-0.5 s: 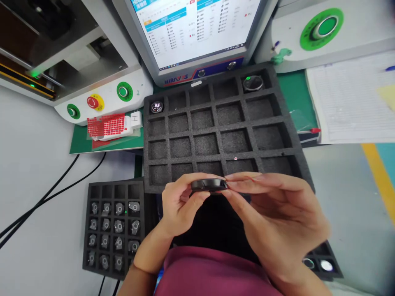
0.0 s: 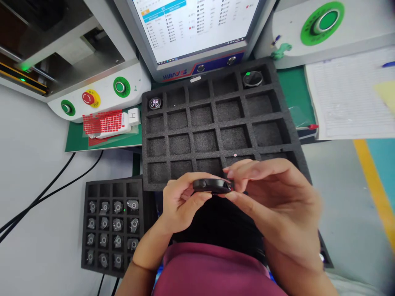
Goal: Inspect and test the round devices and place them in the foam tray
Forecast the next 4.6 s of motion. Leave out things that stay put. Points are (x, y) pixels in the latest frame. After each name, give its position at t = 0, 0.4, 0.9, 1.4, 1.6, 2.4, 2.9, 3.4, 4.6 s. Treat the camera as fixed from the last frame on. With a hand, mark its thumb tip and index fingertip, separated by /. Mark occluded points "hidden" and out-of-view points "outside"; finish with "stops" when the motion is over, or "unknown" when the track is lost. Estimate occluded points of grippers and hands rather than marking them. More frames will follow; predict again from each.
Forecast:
round black device: (212, 186) (213, 190) (217, 185) (189, 157) (190, 157) (238, 161) (220, 158) (218, 160) (175, 95)
clear protective film: hidden hidden hidden hidden hidden (291, 185) (227, 160) (220, 160) hidden
left hand: (210, 191)/(218, 179) (213, 196)/(222, 185) (214, 188)/(224, 176) (192, 157)/(192, 154) (195, 158)/(193, 156) (221, 154)/(240, 160) (193, 168)/(221, 156) (191, 171)/(215, 158) (171, 101)/(174, 101)
right hand: (223, 190)/(247, 183) (224, 196)/(249, 186) (231, 180)/(262, 172) (361, 118)/outside (368, 101)/(392, 72) (306, 159)/(305, 104) (244, 162)/(269, 113) (231, 164)/(254, 125) (310, 176)/(359, 167)

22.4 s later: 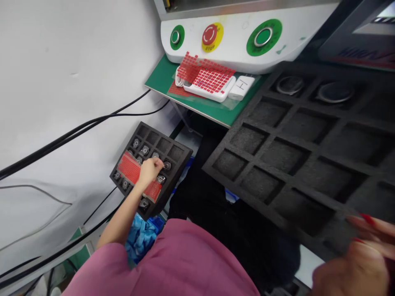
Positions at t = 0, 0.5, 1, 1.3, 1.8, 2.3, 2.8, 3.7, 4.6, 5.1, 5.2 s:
clear protective film: hidden (164, 169) (225, 127) (249, 120) (275, 123) (353, 140) hidden hidden hidden hidden hidden
left hand: (162, 166)/(161, 167) (166, 171)/(162, 170) (223, 128)/(217, 126) (244, 117)/(238, 118) (270, 117)/(258, 127) (323, 156)/(351, 159) unknown

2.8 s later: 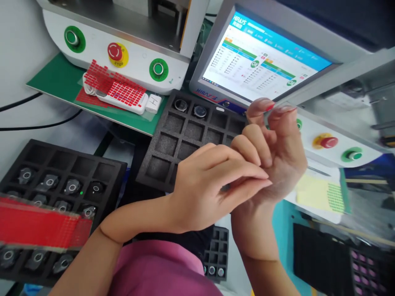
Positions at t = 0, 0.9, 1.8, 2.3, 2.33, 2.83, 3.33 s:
clear protective film: (272, 178) (270, 190) (263, 189) (259, 187) (259, 187) (258, 182) (201, 147)
left hand: (269, 177)/(264, 182) (264, 184)/(259, 191) (255, 185)/(251, 190) (254, 185)/(245, 191) (254, 184)/(245, 191) (253, 186)/(247, 196) (205, 153)/(200, 145)
right hand: (290, 104)/(281, 117) (303, 119)/(305, 133) (302, 123)/(288, 152) (296, 128)/(289, 155) (301, 129)/(292, 155) (351, 141)/(319, 163) (217, 109)/(216, 114)

